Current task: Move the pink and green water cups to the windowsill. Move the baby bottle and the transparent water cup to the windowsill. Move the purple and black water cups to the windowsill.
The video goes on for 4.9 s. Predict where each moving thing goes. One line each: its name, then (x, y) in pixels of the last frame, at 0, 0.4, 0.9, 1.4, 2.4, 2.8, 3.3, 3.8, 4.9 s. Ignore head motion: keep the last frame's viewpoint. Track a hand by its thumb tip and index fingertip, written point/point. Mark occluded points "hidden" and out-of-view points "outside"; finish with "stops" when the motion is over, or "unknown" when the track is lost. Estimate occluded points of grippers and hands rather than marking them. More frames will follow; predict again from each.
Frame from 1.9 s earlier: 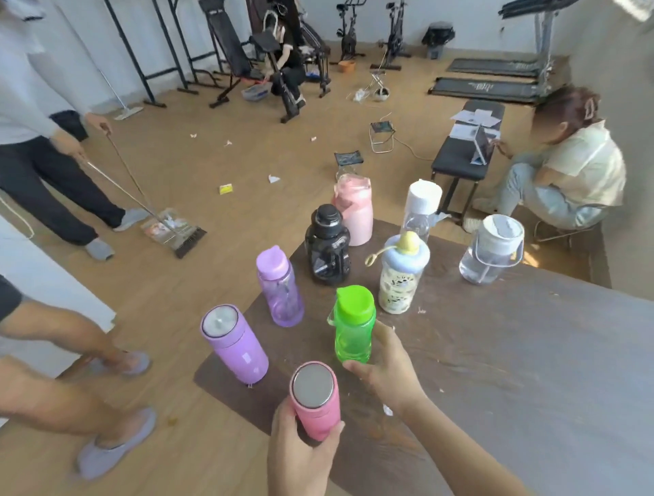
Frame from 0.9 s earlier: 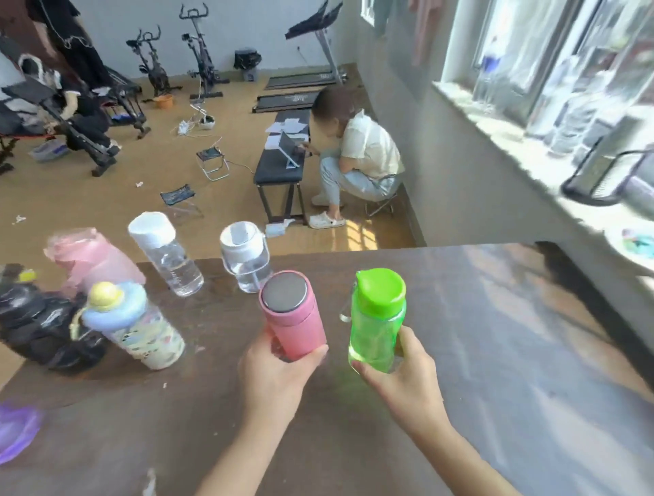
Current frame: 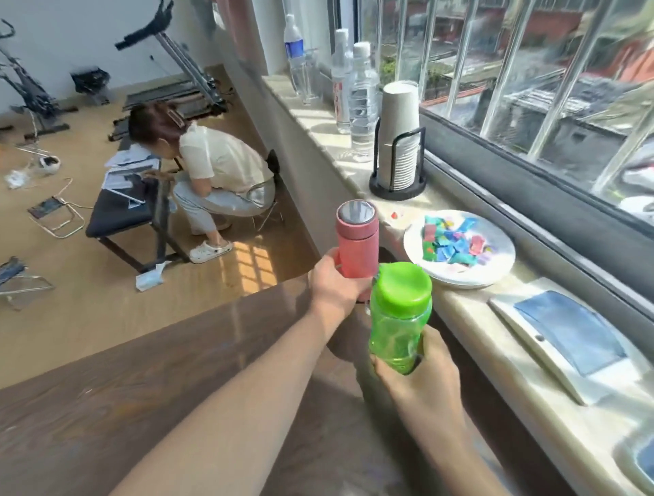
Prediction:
patterned baby bottle with blue and yellow lid: outside outside outside outside outside (55, 419) (424, 406) (496, 419) (496, 441)
wide clear cup with white lid and grey handle: outside outside outside outside outside (152, 483) outside outside outside
left hand: (378, 280)/(358, 260) (379, 284)/(356, 258) (223, 363)/(203, 329) outside outside (126, 463)/(91, 429) (437, 483)/(402, 417) outside/(462, 420) outside/(194, 429)
right hand: (373, 360)/(385, 344) (373, 364)/(392, 345) (282, 453)/(310, 403) outside outside outside/(193, 454) outside outside outside

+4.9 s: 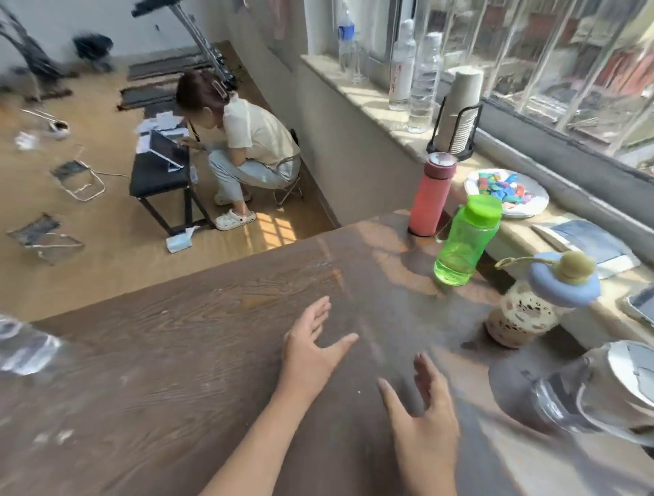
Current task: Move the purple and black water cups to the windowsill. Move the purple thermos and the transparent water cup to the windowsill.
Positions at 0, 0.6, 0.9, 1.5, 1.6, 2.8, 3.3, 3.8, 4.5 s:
translucent purple bottle: outside outside outside outside outside (314, 218) (368, 195) (368, 193) (363, 203)
black water jug: outside outside outside outside outside (375, 268) (397, 255) (390, 257) (381, 264)
left hand: (358, 337)/(330, 297) outside outside outside outside (336, 249)/(316, 234) (376, 215)/(364, 212) (384, 205)/(356, 204) (182, 353)/(155, 336)
right hand: (378, 388)/(413, 358) (50, 424)/(81, 365) outside outside outside (374, 301)/(389, 309) (401, 282)/(412, 296) (391, 285)/(398, 285) (251, 359)/(262, 324)

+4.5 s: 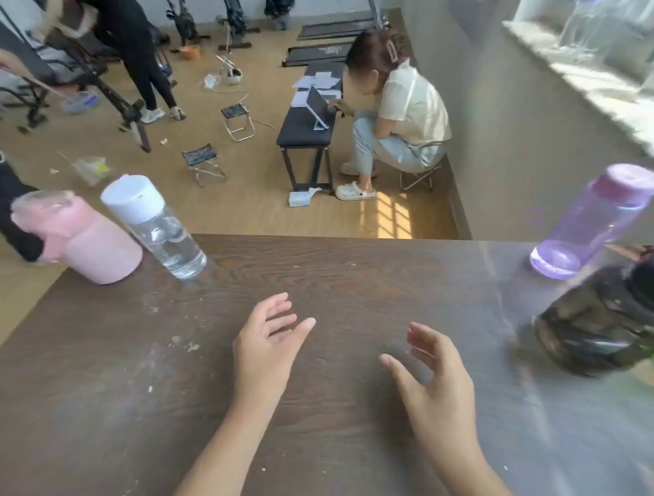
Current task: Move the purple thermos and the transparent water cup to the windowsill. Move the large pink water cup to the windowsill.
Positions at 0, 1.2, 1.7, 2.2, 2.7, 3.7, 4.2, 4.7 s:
purple thermos with steel lid: hidden outside outside outside (157, 296) outside outside outside
tall clear bottle with white cap: (155, 227) (153, 226) (155, 226) (108, 249) (281, 291) outside outside outside
left hand: (312, 322)/(291, 293) outside outside outside (201, 342)/(175, 310) outside outside (448, 418)/(435, 351)
right hand: (380, 361)/(404, 327) (133, 258)/(176, 231) (141, 261)/(177, 239) (104, 294)/(135, 258) (259, 348)/(288, 309) unknown

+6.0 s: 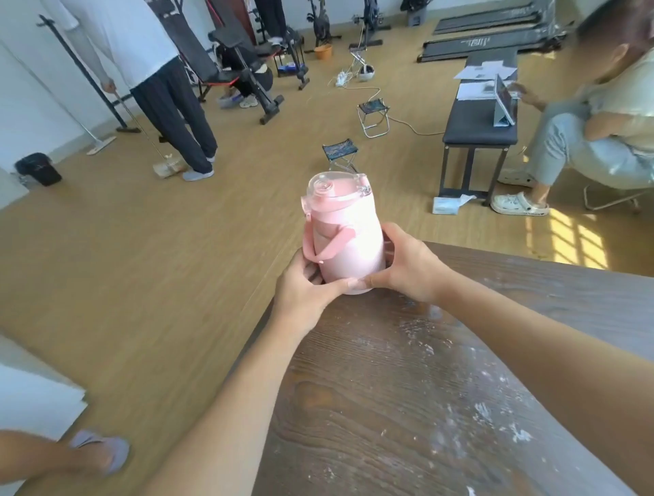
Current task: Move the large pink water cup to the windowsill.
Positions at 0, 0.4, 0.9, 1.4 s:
large light pink jug with handle: (343, 232) (468, 236) outside outside
left hand: (361, 287)/(329, 244) (449, 310)/(434, 252) outside outside
right hand: (353, 285)/(370, 231) (457, 310)/(479, 237) outside outside

